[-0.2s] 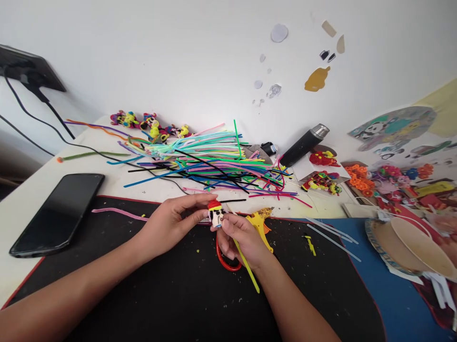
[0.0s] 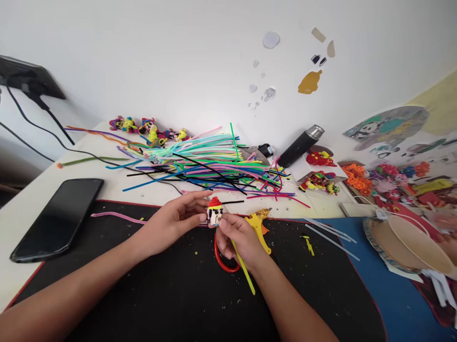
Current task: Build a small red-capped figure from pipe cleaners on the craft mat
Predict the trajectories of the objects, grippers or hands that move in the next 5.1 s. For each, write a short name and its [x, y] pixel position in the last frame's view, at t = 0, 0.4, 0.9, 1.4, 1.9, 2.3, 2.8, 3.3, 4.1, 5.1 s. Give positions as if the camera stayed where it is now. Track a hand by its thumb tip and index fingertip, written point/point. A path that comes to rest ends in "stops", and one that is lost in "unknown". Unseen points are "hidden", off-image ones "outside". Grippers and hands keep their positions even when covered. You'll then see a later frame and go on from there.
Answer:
small red-capped pipe cleaner figure: [214, 212] [211, 214] [207, 218] [207, 220] [207, 221] stops
yellow pipe cleaner: [243, 267] [243, 272] [244, 275] [244, 275] [244, 275] stops
left hand: [210, 215]/[216, 195] [207, 210]/[212, 200] [199, 213]/[210, 202] [199, 216]/[213, 206] [199, 217]/[212, 208] [199, 218]/[211, 211] [199, 218]/[209, 213] [197, 218]/[210, 211] [197, 217]/[209, 212] [194, 218]/[214, 213]
right hand: [220, 220]/[214, 228] [215, 222]/[213, 231] [212, 225]/[210, 234] [212, 226]/[209, 236] [211, 226]/[209, 237] stops

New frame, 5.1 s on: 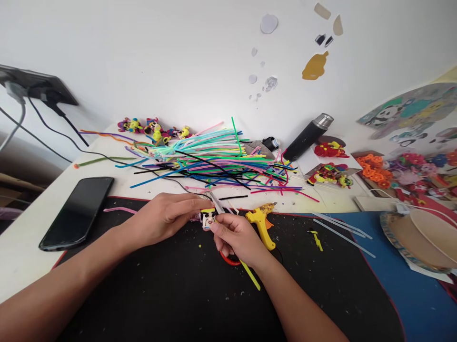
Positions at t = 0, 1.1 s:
left hand: [195, 211]/[215, 207] [200, 201]/[210, 190]

